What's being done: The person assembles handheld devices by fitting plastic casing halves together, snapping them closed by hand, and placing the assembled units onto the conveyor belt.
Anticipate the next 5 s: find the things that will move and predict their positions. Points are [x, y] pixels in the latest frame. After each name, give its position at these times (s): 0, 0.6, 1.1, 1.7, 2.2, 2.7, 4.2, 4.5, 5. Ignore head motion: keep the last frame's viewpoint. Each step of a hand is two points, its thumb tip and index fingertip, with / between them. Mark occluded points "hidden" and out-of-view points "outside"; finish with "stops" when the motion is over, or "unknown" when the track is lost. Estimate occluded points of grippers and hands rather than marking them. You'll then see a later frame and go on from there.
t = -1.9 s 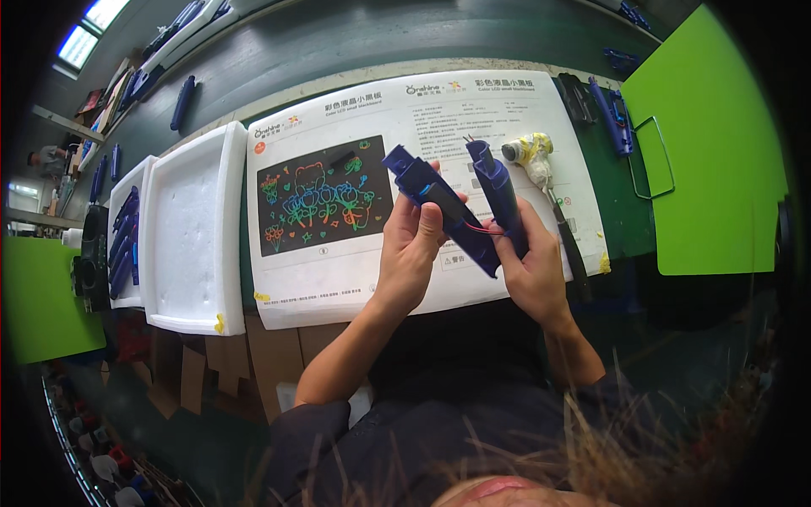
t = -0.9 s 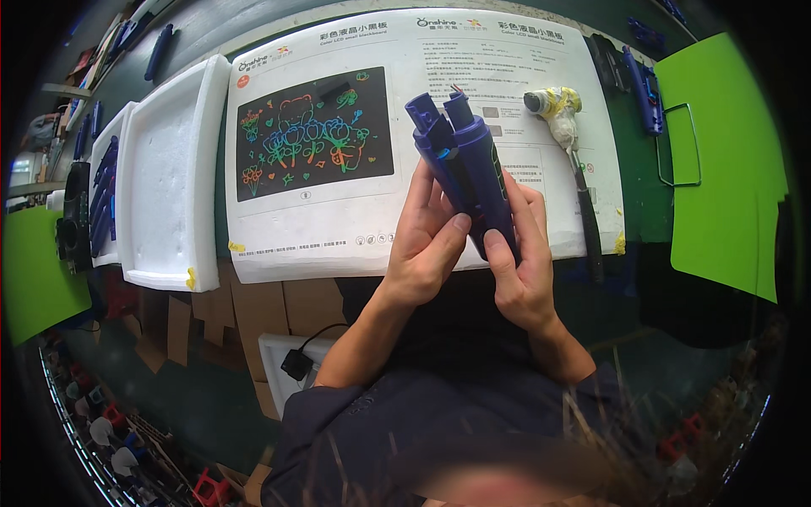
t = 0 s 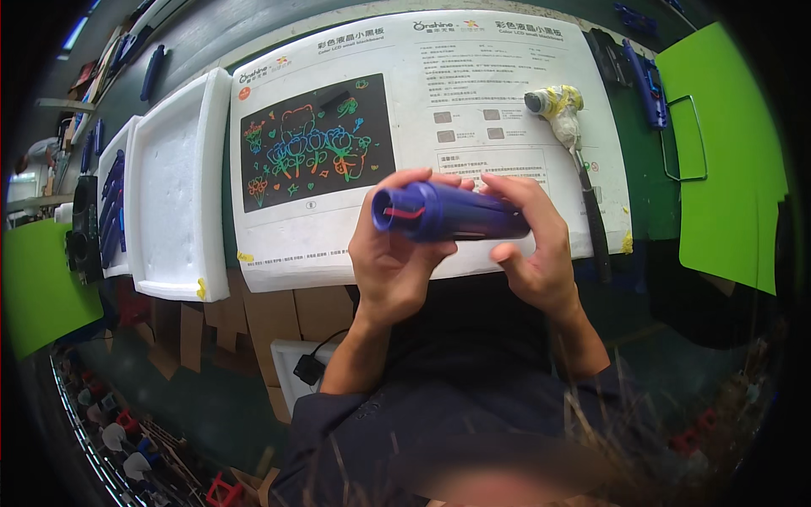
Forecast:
blue plastic device casing: [454, 213] [467, 192] [463, 190] [486, 217] [508, 193] [489, 202] [475, 194] [465, 167] [440, 143]
hammer with tape-wrapped head: [579, 162] [579, 162] [579, 162] [579, 162] [579, 162] [579, 162] [579, 162] [579, 162] [566, 183]
left hand: [463, 239]/[422, 166] [446, 257]/[401, 202] [435, 211]/[387, 144] [471, 251]/[430, 217] [446, 250]/[415, 213] [413, 232]/[477, 236] [408, 190]/[413, 134] [447, 217]/[423, 164] [431, 181]/[430, 146]
right hand: [483, 230]/[494, 190] [507, 173]/[534, 114] [458, 223]/[470, 163] [475, 167]/[480, 184] [531, 179]/[532, 131] [484, 212]/[500, 153] [449, 233]/[471, 174] [513, 161]/[544, 123] [566, 190]/[565, 128]

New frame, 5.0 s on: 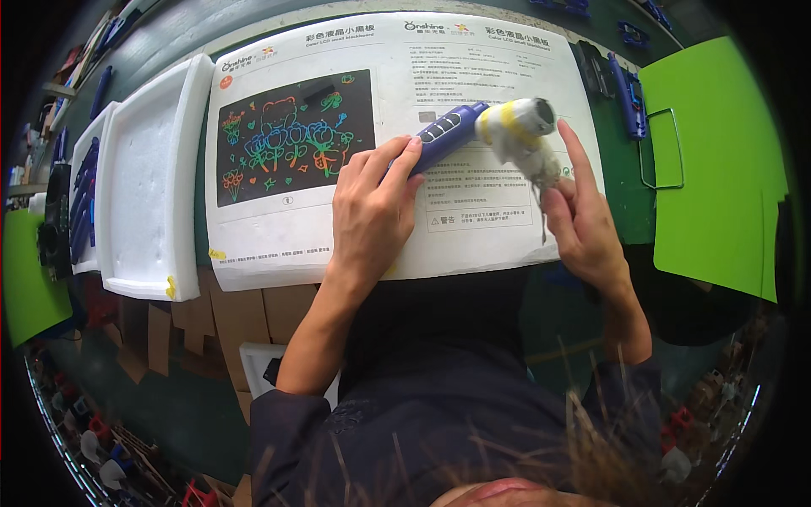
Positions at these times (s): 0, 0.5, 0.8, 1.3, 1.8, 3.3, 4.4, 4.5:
blue plastic device casing: [433, 141] [376, 154] [368, 148] [379, 151] [509, 159] outside stops
blue plastic device casing: hidden outside outside outside outside [485, 26] [446, 184] [445, 184]
hammer with tape-wrapped head: [550, 188] [507, 178] [520, 184] [566, 174] [556, 167] stops
left hand: [414, 181]/[416, 145] [410, 173]/[415, 135] [412, 175]/[415, 138] [410, 178]/[415, 139] [452, 236]/[468, 225] [434, 171]/[404, 123] [442, 226]/[429, 165] [440, 225]/[429, 167]
right hand: [548, 195]/[551, 134] [516, 188]/[505, 126] [523, 201]/[518, 137] [566, 178]/[572, 122] [473, 226]/[485, 170] [489, 71]/[496, 40] [474, 244]/[490, 167] [473, 244]/[487, 168]

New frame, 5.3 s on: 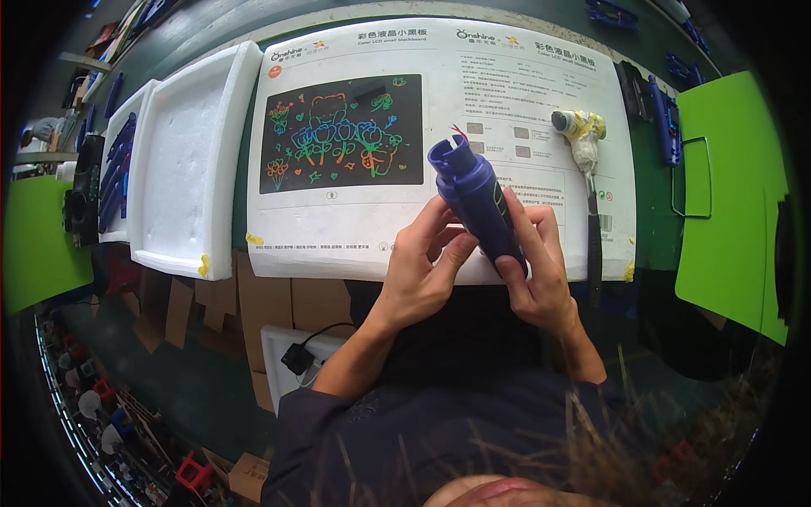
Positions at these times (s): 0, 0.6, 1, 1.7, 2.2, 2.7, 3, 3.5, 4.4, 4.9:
blue plastic device casing: [480, 207] [485, 212] [482, 211] [473, 208] [537, 245] [525, 196] [555, 185] [577, 241] [530, 183] outside
left hand: [474, 236]/[470, 189] [476, 233]/[473, 190] [476, 233]/[475, 192] [470, 229]/[465, 186] [491, 303]/[474, 226] [449, 286]/[421, 202] [477, 277]/[427, 168] [499, 271]/[451, 224] [432, 217]/[472, 205] [436, 199]/[431, 175]
right hand: [497, 258]/[501, 196] [501, 255]/[507, 199] [504, 259]/[508, 203] [489, 258]/[492, 210] [522, 218]/[517, 230] [573, 210]/[554, 166] [481, 238]/[493, 181] [513, 170]/[507, 200] [489, 217]/[511, 153] [403, 10]/[421, 5]

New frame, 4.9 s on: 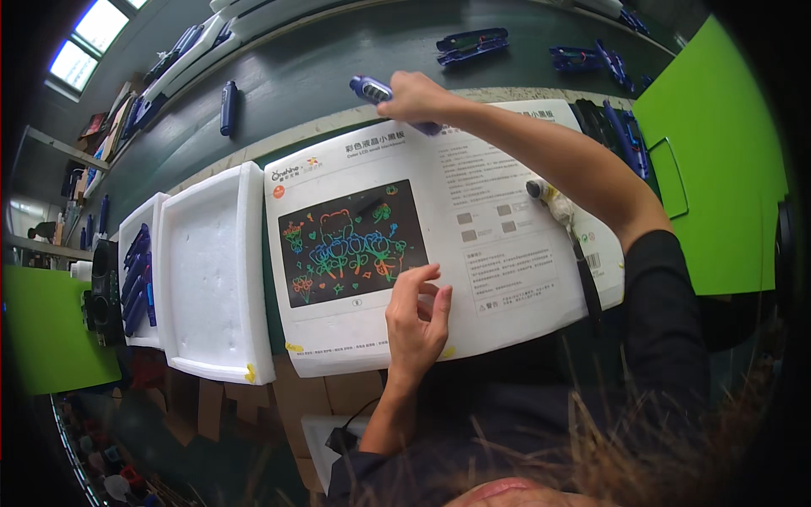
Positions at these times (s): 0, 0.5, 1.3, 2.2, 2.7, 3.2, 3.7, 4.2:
blue plastic device casing: [397, 105] [264, 97] stops
blue plastic device casing: [471, 46] [459, 51] [502, 274] [485, 285] [479, 290] [489, 341] [505, 287] [492, 326]
left hand: [444, 289]/[435, 269] [440, 294]/[436, 283] [468, 272]/[480, 250] [495, 325]/[467, 261] [491, 326]/[464, 262] [512, 354]/[479, 317] [505, 350]/[451, 306] [492, 343]/[462, 311]
right hand: [378, 113]/[391, 101] [461, 59]/[435, 24] [517, 282]/[520, 256] [501, 331]/[518, 286] [490, 332]/[506, 290] [515, 284]/[519, 296] [503, 291]/[489, 252] [510, 281]/[518, 285]

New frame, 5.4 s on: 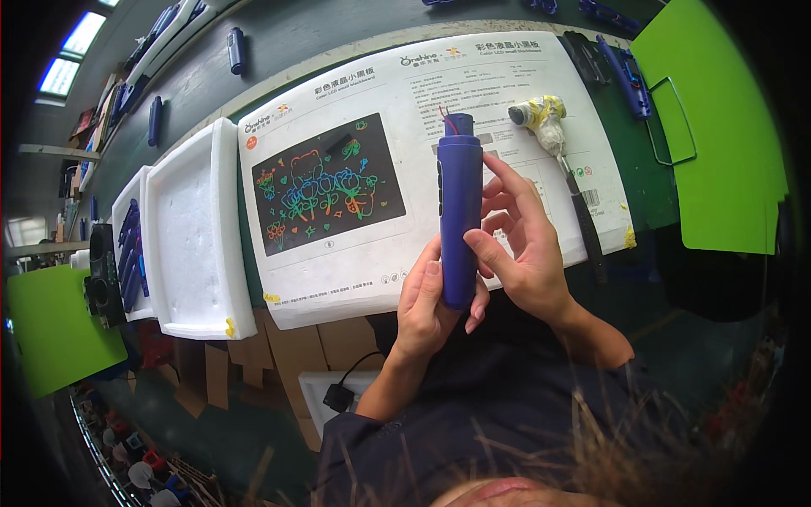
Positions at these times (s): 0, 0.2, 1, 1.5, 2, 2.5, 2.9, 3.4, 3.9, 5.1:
blue plastic device casing: [460, 209] [443, 195] [378, 224] outside [287, 19] stops
blue plastic device casing: outside outside outside outside [413, 1] [443, 153] [448, 214] [441, 207] [447, 210] [451, 270]
left hand: [430, 262]/[463, 227] [424, 249]/[444, 210] [333, 235]/[335, 194] [365, 207]/[349, 186] [370, 207]/[354, 186] [422, 171]/[439, 142] [456, 225]/[436, 181] [478, 237]/[430, 182] [455, 249]/[454, 192] [478, 306]/[444, 227]
right hand: [463, 242]/[485, 157] [434, 257]/[459, 144] [405, 251]/[391, 202] [316, 11]/[339, 3] [446, 8]/outside [455, 174]/[454, 144] [506, 235]/[498, 188] [487, 250]/[482, 205] [474, 253]/[480, 198] [490, 229]/[492, 217]

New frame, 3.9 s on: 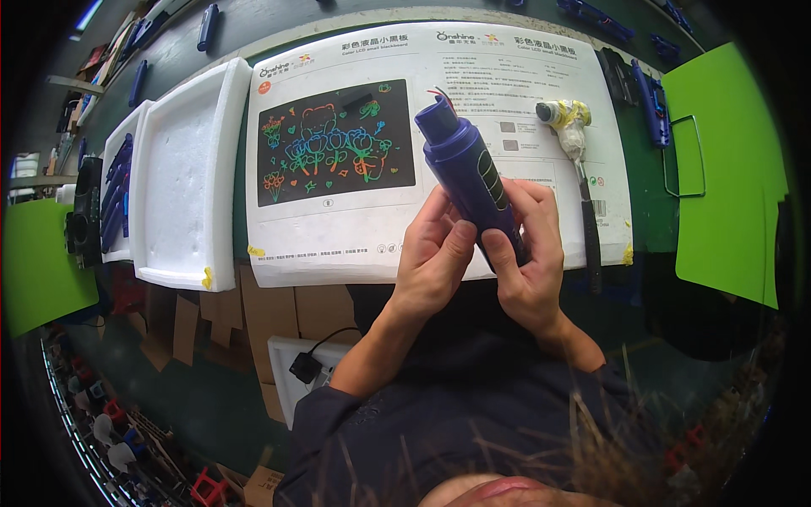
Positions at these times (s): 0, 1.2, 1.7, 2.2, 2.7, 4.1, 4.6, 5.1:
blue plastic device casing: [471, 181] [467, 244] [475, 256] [490, 204] [461, 244] [485, 216] [479, 214] [433, 200]
left hand: [469, 224]/[475, 168] [486, 287]/[463, 199] [496, 302]/[452, 233] [456, 265]/[416, 217] [476, 279]/[417, 234] [434, 279]/[395, 232] [433, 278]/[394, 227] [441, 209]/[429, 180]
right hand: [487, 233]/[502, 179] [509, 210]/[509, 201] [523, 188]/[516, 209] [580, 172]/[517, 137] [495, 172]/[496, 208] [542, 206]/[527, 155] [529, 196]/[521, 152] [463, 243]/[466, 201]

